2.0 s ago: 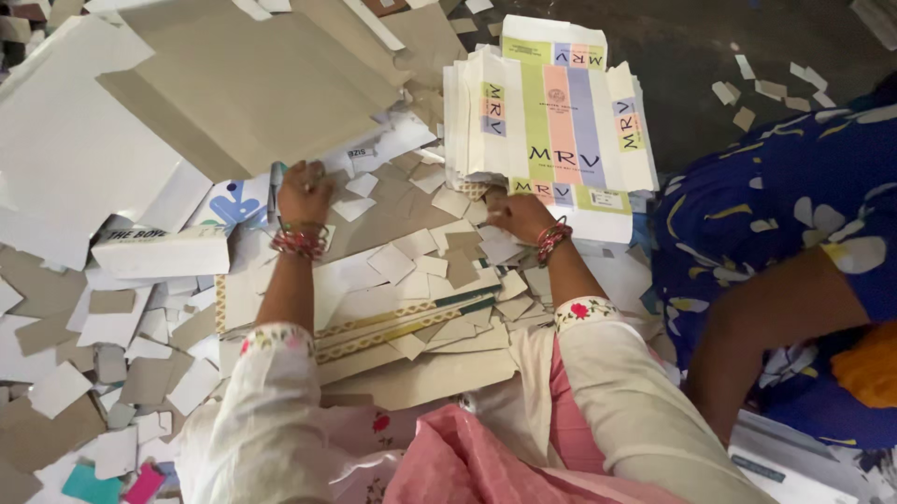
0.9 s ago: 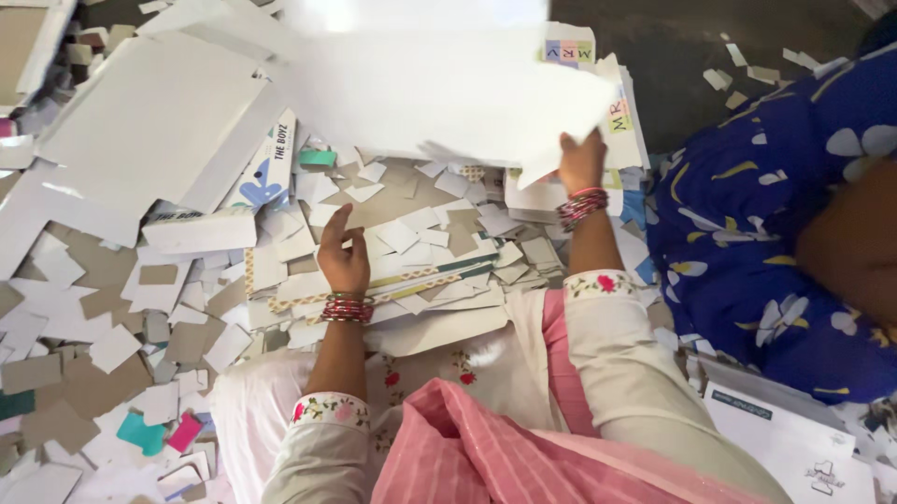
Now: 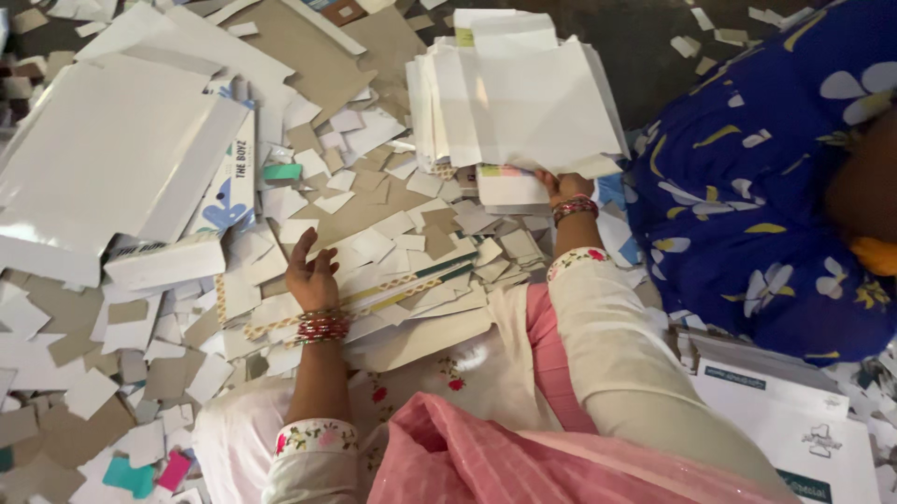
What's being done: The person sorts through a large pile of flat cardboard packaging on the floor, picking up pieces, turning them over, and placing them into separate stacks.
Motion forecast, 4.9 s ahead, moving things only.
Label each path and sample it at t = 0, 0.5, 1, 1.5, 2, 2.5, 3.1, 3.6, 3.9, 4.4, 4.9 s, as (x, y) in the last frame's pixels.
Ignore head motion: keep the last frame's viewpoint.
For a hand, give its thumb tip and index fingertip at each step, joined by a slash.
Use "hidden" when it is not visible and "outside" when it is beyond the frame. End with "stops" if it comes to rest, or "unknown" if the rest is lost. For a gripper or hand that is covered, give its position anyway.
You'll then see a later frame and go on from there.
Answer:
glossy white box blank: (112, 151) (112, 151) (112, 151) (84, 151) (277, 182) (326, 173) (352, 162) (389, 196) (344, 154) (390, 168) (410, 157)
left hand: (323, 251)/(310, 230) (222, 229)/(200, 220) (192, 224)/(187, 212) (165, 194)/(183, 186) (411, 262)/(405, 236) (261, 243)/(253, 237) (308, 245)/(279, 226) (333, 255)/(319, 214) (308, 246)/(285, 212) (341, 256)/(330, 232) (359, 258)/(341, 236)
right hand: (557, 178)/(557, 174) (574, 214)/(588, 208) (611, 142)/(613, 141) (504, 129)/(512, 126) (399, 225)/(393, 189) (399, 213)/(416, 179) (463, 201)/(451, 149) (466, 196)/(467, 142) (470, 175)/(479, 127) (485, 170)/(484, 147) (510, 159)/(511, 121)

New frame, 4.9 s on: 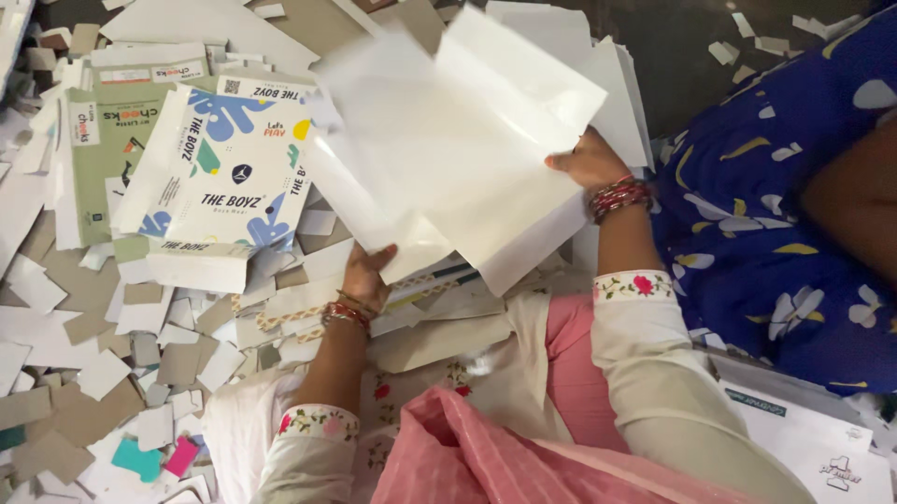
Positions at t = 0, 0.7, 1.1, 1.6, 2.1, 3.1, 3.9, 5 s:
glossy white box blank: (451, 154) (454, 186) (483, 178) (553, 94) (531, 116) (540, 105) stops
THE BOYZ printed box blank: (231, 175) (231, 175) (231, 175) (231, 175) (231, 175) (233, 162) (205, 156) (366, 177)
left hand: (393, 252)/(374, 230) (300, 203)/(312, 208) (264, 229)/(282, 237) (272, 239)/(275, 241) (273, 242)/(276, 244) (224, 247)/(203, 243) (210, 230)/(198, 241) (362, 225)/(351, 215)
right hand: (548, 160)/(550, 121) (590, 171)/(591, 140) (605, 176)/(608, 158) (607, 141)/(639, 153) (597, 189)/(602, 179) (605, 163)/(645, 155) (643, 111)/(649, 110) (445, 215)/(473, 234)

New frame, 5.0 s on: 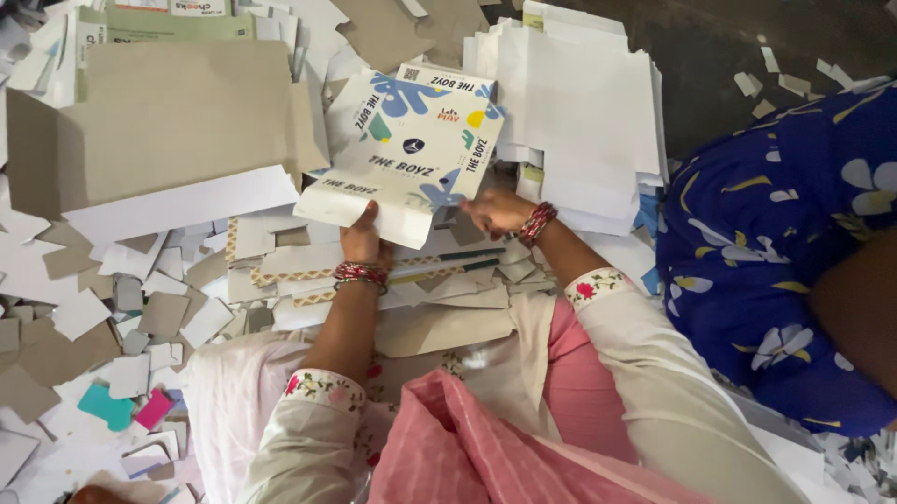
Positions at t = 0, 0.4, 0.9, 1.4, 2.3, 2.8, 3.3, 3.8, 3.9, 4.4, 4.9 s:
THE BOYZ printed box blank: (411, 151) (418, 134) (415, 79) (487, 162) (464, 229) (450, 231) (442, 140) (422, 103) (424, 107) (441, 143) (571, 31)
left hand: (374, 204)/(363, 193) (357, 192)/(363, 177) (411, 203)/(407, 195) (350, 192)/(370, 185) (374, 239)/(371, 194) (381, 240)/(368, 198) (333, 201)/(321, 174) (318, 197)/(300, 179) (322, 195)/(311, 180) (337, 207)/(331, 179) (331, 190)/(306, 172)
right hand: (460, 207)/(484, 230) (467, 195)/(455, 182) (531, 143)/(541, 118) (585, 175)/(587, 140) (539, 212)/(549, 179) (475, 238)/(466, 231) (596, 150)/(579, 113) (499, 170)/(499, 152) (497, 178)/(497, 161) (489, 204)/(486, 153) (606, 121)/(626, 106)

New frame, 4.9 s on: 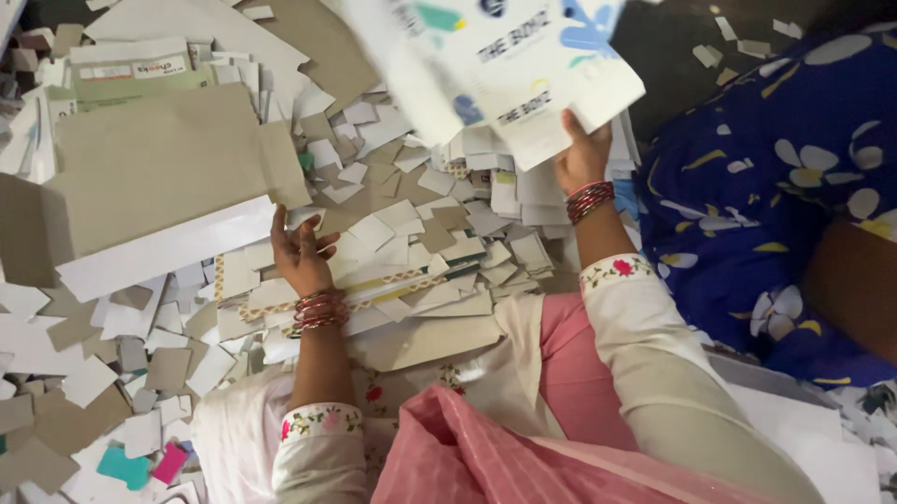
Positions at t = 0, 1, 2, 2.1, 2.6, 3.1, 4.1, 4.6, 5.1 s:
THE BOYZ printed box blank: (502, 42) (519, 117) (507, 141) (507, 141) (507, 141) (507, 141) (507, 141) hidden hidden
brown and white box blank with white flap: (157, 185) (128, 194) (212, 189) (242, 188) (289, 187) (418, 122) (534, 100) (539, 111) (541, 87)
left hand: (303, 222)/(277, 207) (229, 217)/(197, 200) (328, 223)/(333, 212) (345, 238)/(358, 220) (296, 242)/(314, 216) (280, 227)/(273, 209) (308, 229)/(308, 203) (277, 231)/(278, 217) (196, 238)/(164, 235)
right hand: (564, 116)/(582, 98) (520, 190)/(536, 207) (463, 201)/(464, 151) (462, 199)/(474, 135) (434, 244)/(413, 200) (507, 131)/(509, 123) (569, 161)/(565, 158) (551, 195)/(562, 230) (508, 205)/(517, 222)

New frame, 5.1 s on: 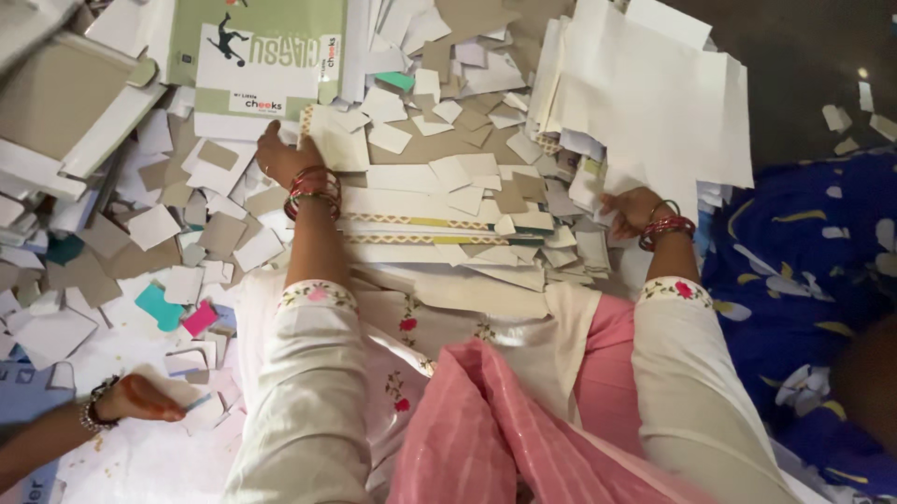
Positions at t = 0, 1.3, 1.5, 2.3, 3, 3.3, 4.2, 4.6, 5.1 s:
green Cheeks printed box blank: (259, 49) (259, 49) (259, 49) outside outside (394, 27) (409, 153) (413, 153) (436, 149)
bundle of grey KIDZ Smile box blanks: (355, 49) (355, 49) (355, 49) outside outside outside (502, 151) (513, 149) (400, 146)
left hand: (299, 134)/(272, 123) (373, 91)/(328, 38) (386, 98)/(348, 47) (358, 66)/(359, 38) (443, 10)/(424, 21) (480, 86)/(473, 79) (368, 147)/(340, 123) (352, 152)/(313, 132) (332, 148)/(286, 133)
right hand: (603, 196)/(604, 217) (573, 214)/(591, 214) (565, 216)/(585, 214) (568, 206)/(584, 216) (569, 194)/(578, 194) (568, 192)/(580, 194) (499, 204)/(501, 171) (496, 220)/(503, 160) (524, 220)/(490, 194)

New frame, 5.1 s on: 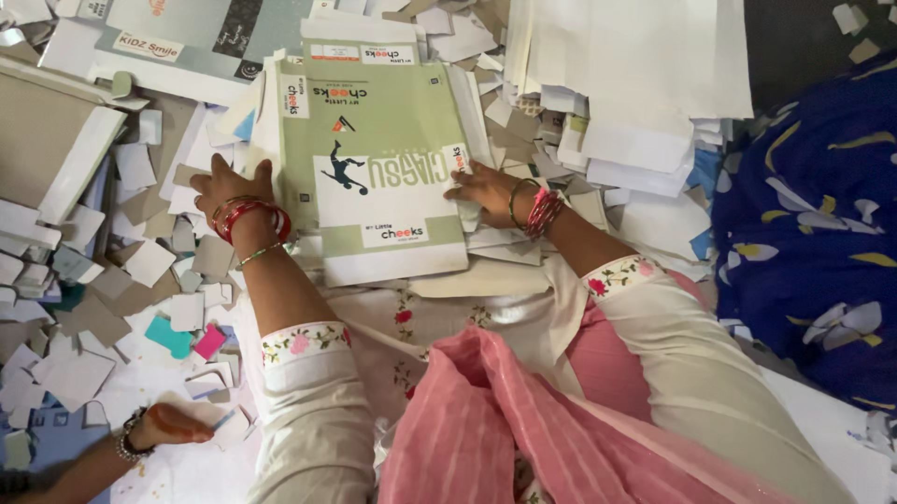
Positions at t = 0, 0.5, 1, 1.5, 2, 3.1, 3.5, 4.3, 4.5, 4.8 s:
green Cheeks printed box blank: (371, 161) (384, 134) (435, 138) (432, 72) (432, 106) (573, 17) (653, 40) (635, 50) (625, 59) (625, 59)
left hand: (269, 170)/(218, 161) (277, 147)/(258, 123) (348, 179)/(337, 138) (362, 162)/(325, 115) (361, 175)/(338, 143) (381, 168)/(346, 134) (387, 175)/(366, 140) (384, 176)/(363, 140) (384, 174)/(362, 137) (410, 195)/(392, 151)
right hand: (485, 215)/(446, 193) (507, 154)/(489, 148) (573, 104)/(611, 67) (572, 133)/(547, 80) (563, 122)/(549, 100) (614, 92)/(633, 78) (646, 107)/(641, 109) (649, 148)/(640, 140) (649, 148)/(636, 146) (670, 136)/(676, 139)

